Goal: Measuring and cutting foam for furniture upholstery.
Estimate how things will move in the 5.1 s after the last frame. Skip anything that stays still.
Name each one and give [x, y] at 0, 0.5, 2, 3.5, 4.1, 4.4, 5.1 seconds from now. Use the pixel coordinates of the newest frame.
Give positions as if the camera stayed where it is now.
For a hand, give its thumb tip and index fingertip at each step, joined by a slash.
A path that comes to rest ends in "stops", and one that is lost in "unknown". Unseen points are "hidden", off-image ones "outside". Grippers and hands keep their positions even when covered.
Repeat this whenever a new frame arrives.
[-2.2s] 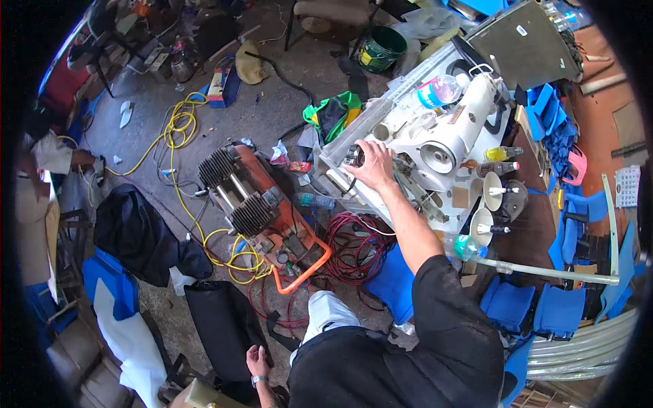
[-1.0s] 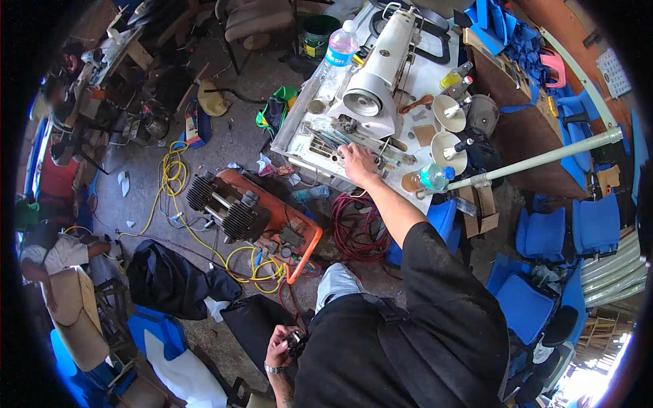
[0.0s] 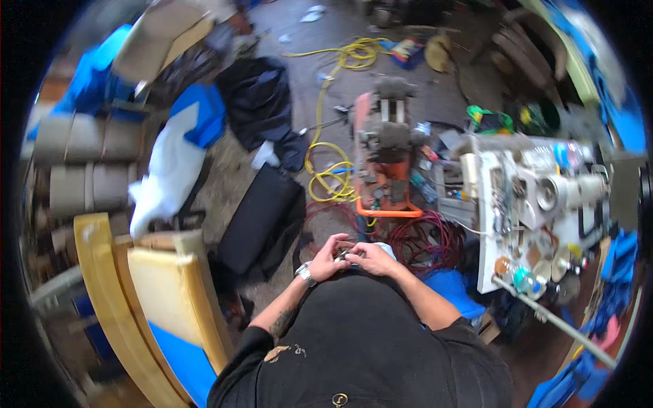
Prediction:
metal tape measure: [346, 254] [307, 309] [339, 271] [300, 340] [280, 396] [270, 397] [235, 395]
white-handled knife: hidden hidden hidden [290, 331] [261, 397] [191, 364] [177, 334]
left hand: [349, 265]/[349, 236] [315, 312]/[316, 300] [350, 268]/[338, 260] [310, 343]/[305, 334] [274, 394]/[273, 391] [266, 400]/[265, 398] [227, 396]/[229, 393]
right hand: [348, 258]/[352, 257] [333, 299]/[344, 296] [548, 213]/[550, 216] [293, 330]/[288, 324] [270, 399]/[273, 397] [203, 368]/[208, 366] [187, 344]/[188, 339]

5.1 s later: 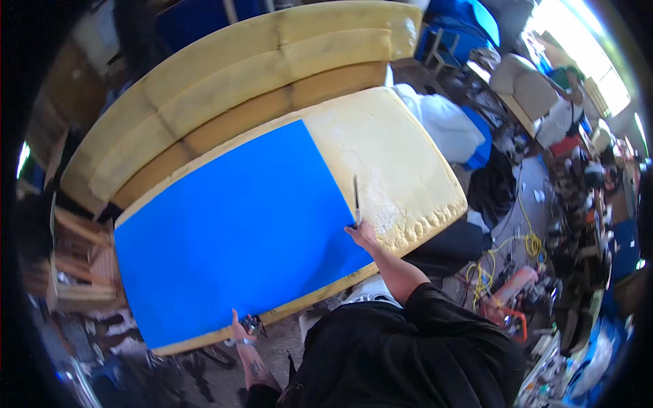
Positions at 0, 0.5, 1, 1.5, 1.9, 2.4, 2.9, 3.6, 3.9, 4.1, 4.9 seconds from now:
metal tape measure: [252, 324] [314, 291] [412, 255] [365, 288] [278, 360] [200, 389] [182, 362] [180, 346] [177, 347] stops
white-handled knife: [357, 202] [445, 181] [498, 168] [409, 168] [275, 347] [152, 221] [178, 254] [200, 288] [184, 304] [178, 311] [180, 314]
blue foam sheet: [240, 233] [337, 172] [359, 176] [328, 174] stops
left hand: [231, 310]/[243, 312] [291, 272]/[314, 272] [413, 231]/[415, 240] [358, 281]/[351, 272] [286, 363]/[261, 346] [213, 379]/[219, 381] [175, 351]/[181, 353] [170, 335]/[178, 340] stops
right hand: [347, 223]/[357, 223] [500, 112]/[504, 121] [492, 171]/[494, 165] [416, 197]/[412, 195] [279, 361]/[278, 350] [164, 258]/[168, 249] [183, 275]/[188, 276] [202, 307]/[213, 310] [188, 317]/[197, 317] [183, 322]/[191, 321] [186, 322]/[191, 319]

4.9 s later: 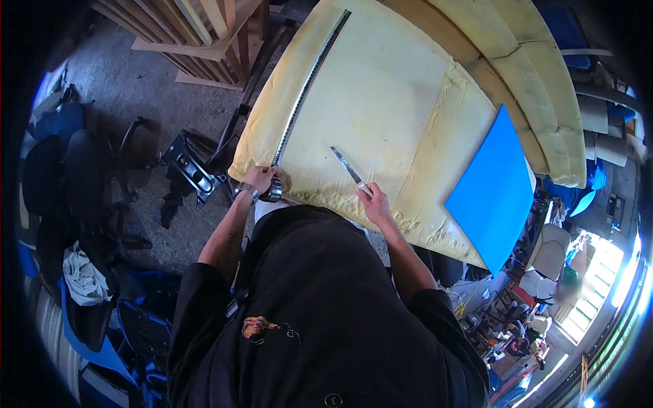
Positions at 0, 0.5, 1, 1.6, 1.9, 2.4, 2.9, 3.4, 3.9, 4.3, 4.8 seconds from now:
white-handled knife: [351, 171] [354, 166] [349, 160] [347, 159] [327, 156] [316, 156] [317, 153] [326, 138] [335, 140] [338, 139] [328, 142]
right hand: [359, 190]/[365, 191] [362, 185]/[369, 186] [361, 180]/[364, 175] [359, 180]/[362, 174] [349, 173]/[347, 163] [341, 169]/[338, 160] [341, 166]/[338, 157] [348, 153]/[346, 144] [356, 156]/[354, 147] [358, 157]/[356, 147] [352, 156]/[348, 147]

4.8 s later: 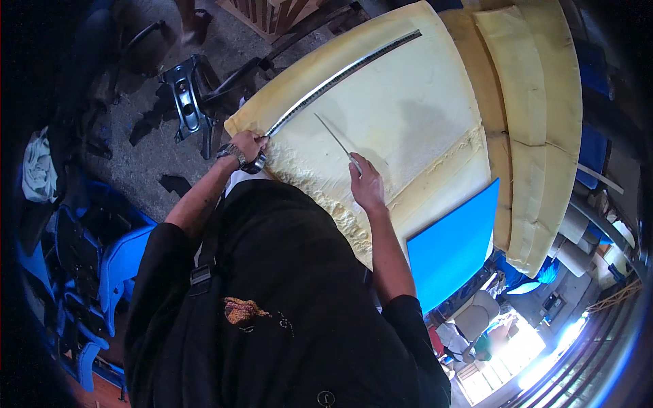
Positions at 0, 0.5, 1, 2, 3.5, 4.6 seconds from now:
metal tape measure: [257, 162] [257, 161] [257, 161] [249, 159] [241, 30] [261, 32]
white-handled knife: [338, 141] [322, 142] [317, 143] [333, 146] [363, 252] [366, 241]
left hand: [268, 138]/[262, 147] [265, 138]/[260, 147] [265, 139]/[261, 146] [262, 138]/[256, 144] [262, 37]/[252, 35] [281, 39]/[274, 35]
right hand: [354, 165]/[354, 155] [340, 165]/[341, 154] [336, 166]/[336, 156] [348, 177]/[349, 166] [347, 267]/[349, 265] [351, 257]/[354, 256]

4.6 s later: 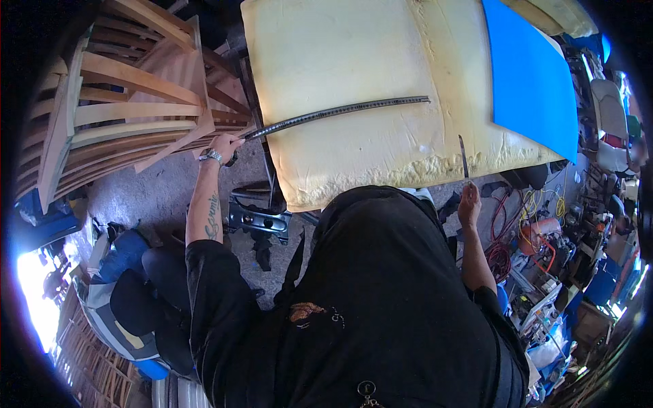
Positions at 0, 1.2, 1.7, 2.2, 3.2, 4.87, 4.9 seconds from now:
white-handled knife: [464, 161] [447, 148] stops
right hand: [467, 186]/[469, 182] [453, 174]/[453, 172] stops

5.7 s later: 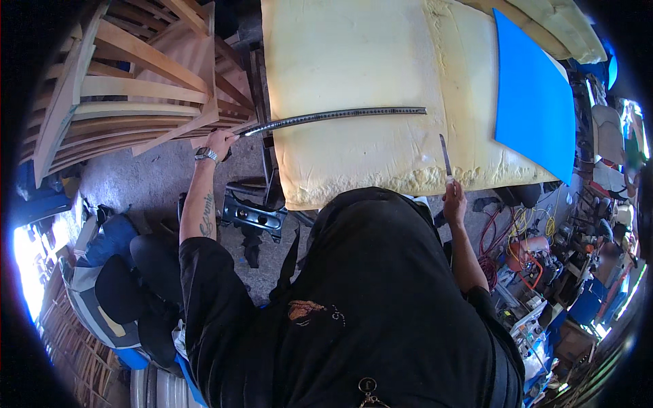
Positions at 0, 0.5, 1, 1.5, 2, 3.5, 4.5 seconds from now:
metal tape measure: [227, 150] [224, 149] [223, 150] [223, 151] [227, 159] [464, 183] [501, 191]
white-handled knife: [446, 159] [446, 160] [441, 150] [435, 138] [444, 145] hidden [516, 152]
blue foam sheet: [534, 99] [534, 99] [534, 99] [534, 99] [534, 99] [555, 117] [549, 125]
left hand: [237, 138]/[235, 137] [235, 136]/[233, 135] [232, 136]/[228, 135] [233, 136]/[228, 135] [238, 149]/[237, 150] [465, 161]/[464, 165] [500, 177]/[498, 181]
right hand: [449, 185]/[451, 181] [450, 184]/[451, 182] [445, 177]/[446, 172] [440, 165]/[443, 157] [449, 174]/[451, 168] [529, 141]/[529, 147] [512, 167]/[514, 167]

